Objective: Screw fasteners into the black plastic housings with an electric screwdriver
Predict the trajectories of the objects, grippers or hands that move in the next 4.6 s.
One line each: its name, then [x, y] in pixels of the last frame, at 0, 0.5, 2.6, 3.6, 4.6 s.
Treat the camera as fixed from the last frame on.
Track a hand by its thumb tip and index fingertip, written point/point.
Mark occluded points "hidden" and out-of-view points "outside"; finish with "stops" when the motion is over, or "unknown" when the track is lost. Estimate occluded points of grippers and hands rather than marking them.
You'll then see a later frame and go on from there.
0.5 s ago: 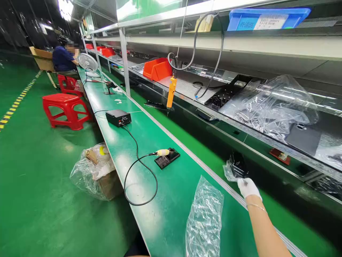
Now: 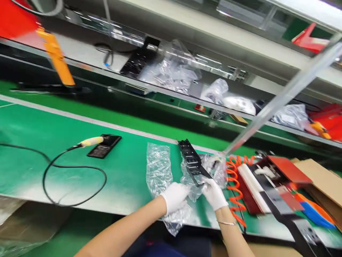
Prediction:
long black angled plastic housing: [283, 211] [283, 211] [185, 173] [184, 147] [179, 147]
black ribbed plastic panel: [183, 139] [203, 170] [202, 174] stops
long clear plastic bag: [162, 178] [156, 175] [153, 163] stops
small crumpled clear plastic bag: [178, 150] [194, 189] [198, 194] stops
left hand: [185, 200]/[188, 195] [169, 199]/[169, 199] [193, 192]/[192, 184] [198, 182]/[183, 160] [191, 173]/[180, 167]

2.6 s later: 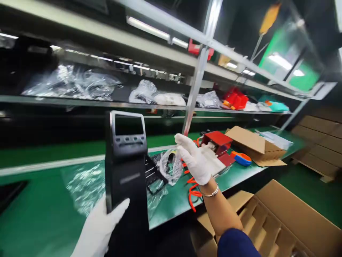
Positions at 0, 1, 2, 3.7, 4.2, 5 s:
long black angled plastic housing: [127, 178] [129, 153] [119, 155] [105, 166] [99, 168] [124, 165]
left hand: [130, 193]/[132, 186] [133, 180]/[116, 166] [112, 176]/[108, 176] unknown
right hand: [173, 147]/[171, 135] [135, 176]/[140, 169] [122, 186]/[128, 171] [120, 213]/[115, 194] [119, 216]/[120, 195] [173, 164]/[172, 159]

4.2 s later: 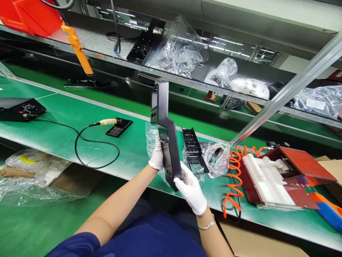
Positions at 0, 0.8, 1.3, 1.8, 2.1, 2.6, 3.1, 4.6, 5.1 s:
long black angled plastic housing: [166, 134] [182, 140] [194, 158] [203, 160] [177, 150] [172, 171] [172, 168] [241, 179] [229, 181]
left hand: [159, 135]/[172, 141] [166, 143]/[161, 139] [187, 159]/[176, 151] [170, 151]/[167, 142] [144, 137]/[135, 133] [150, 143]/[141, 138] [155, 142]/[144, 137] [162, 153]/[161, 147] [174, 160]/[167, 154]
right hand: [173, 178]/[174, 162] [231, 166]/[227, 158] [237, 166]/[237, 166] [246, 170]/[245, 171] [230, 180]/[229, 168] [175, 177]/[177, 177] [175, 171]/[186, 175] [284, 217]/[284, 220] [274, 213]/[269, 208]

